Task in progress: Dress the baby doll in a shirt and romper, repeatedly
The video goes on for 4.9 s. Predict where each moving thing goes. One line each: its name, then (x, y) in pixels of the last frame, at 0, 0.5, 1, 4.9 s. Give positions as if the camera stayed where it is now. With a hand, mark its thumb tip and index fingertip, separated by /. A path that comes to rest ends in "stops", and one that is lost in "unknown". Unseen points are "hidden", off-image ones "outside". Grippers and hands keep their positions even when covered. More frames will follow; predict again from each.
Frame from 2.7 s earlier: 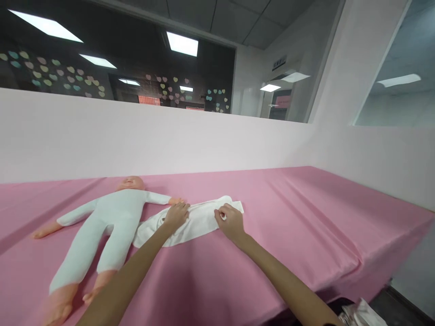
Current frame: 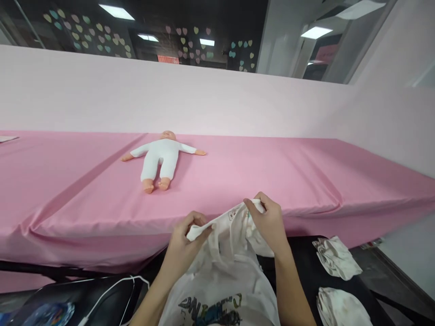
white baby shirt with yellow animal print: (231, 231) (211, 217) (221, 220) hidden
left hand: (212, 226)/(204, 226) (197, 224)/(209, 209) (230, 233)/(211, 207) unknown
right hand: (246, 199)/(255, 211) (200, 239)/(207, 225) (235, 204)/(233, 200) unknown

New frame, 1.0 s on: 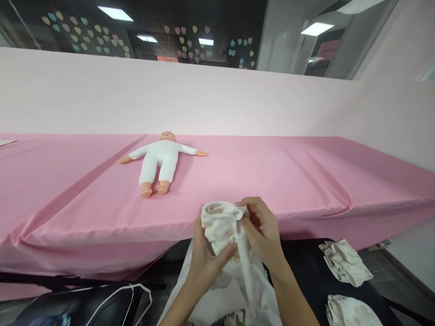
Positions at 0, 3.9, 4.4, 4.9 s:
white baby shirt with green print: (347, 262) hidden (270, 177) (268, 172)
white baby pants with green print: hidden hidden (265, 182) (273, 177)

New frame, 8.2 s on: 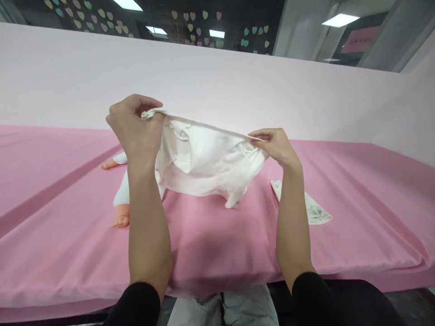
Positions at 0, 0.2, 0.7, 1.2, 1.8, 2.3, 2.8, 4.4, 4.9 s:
baby doll in white bodysuit: (123, 192) (123, 192) (123, 192) (123, 192) (123, 192) (151, 154) (130, 139) (214, 146) (219, 158)
white baby shirt with green print: (207, 160) (220, 161) (232, 214) (219, 203) (218, 184) (223, 181) (223, 181) (195, 188) (190, 182)
left hand: (159, 116)/(163, 102) (164, 122)/(166, 110) (124, 117)/(117, 138) (189, 161)/(179, 166) (186, 156)/(182, 154) (158, 150)/(141, 151) unknown
right hand: (253, 143)/(249, 138) (265, 139)/(264, 135) (372, 162)/(362, 174) (253, 173)/(248, 172) (242, 156)/(240, 153) unknown

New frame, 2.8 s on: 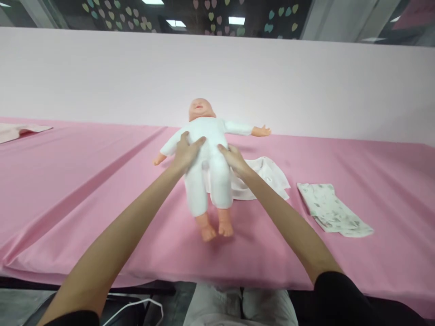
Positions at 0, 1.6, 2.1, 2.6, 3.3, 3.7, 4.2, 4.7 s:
baby doll in white bodysuit: (207, 152) (251, 171) (249, 171) (252, 175) (248, 174) (248, 175) (245, 178) (248, 175)
white baby shirt with green print: (258, 178) (216, 183) (214, 178) (214, 185) (211, 178) (220, 173) (223, 168) (223, 168)
right hand: (218, 145)/(215, 147) (226, 145)/(227, 140) (221, 157)/(217, 152) (212, 165)/(209, 157) (261, 149)/(262, 149) (256, 150)/(257, 156) (244, 149)/(244, 153) (277, 148)/(272, 150)

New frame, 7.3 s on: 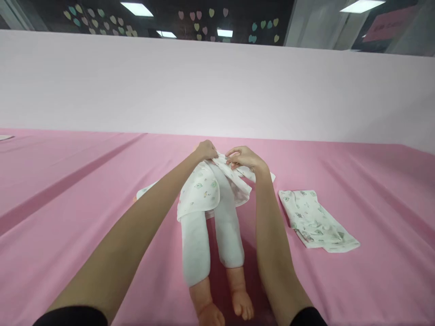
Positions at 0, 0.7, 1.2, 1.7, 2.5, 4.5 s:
baby doll in white bodysuit: (207, 192) (207, 192) (207, 192) (207, 192) (207, 196) (216, 190)
white baby shirt with green print: (204, 186) (205, 187) (217, 184) (186, 180) stops
right hand: (228, 163)/(225, 159) (216, 173)/(218, 175) (222, 169)/(220, 161) (257, 157)/(258, 150) (242, 205)/(237, 200) (283, 210)/(292, 201)

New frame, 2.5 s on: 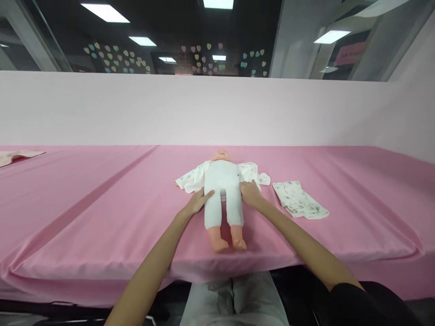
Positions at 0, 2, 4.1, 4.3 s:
white baby pants with green print: (298, 200) (303, 200) (239, 303) (240, 299)
right hand: (245, 191)/(241, 188) (276, 194)/(283, 188) (236, 315)/(236, 300) (236, 312)/(236, 295)

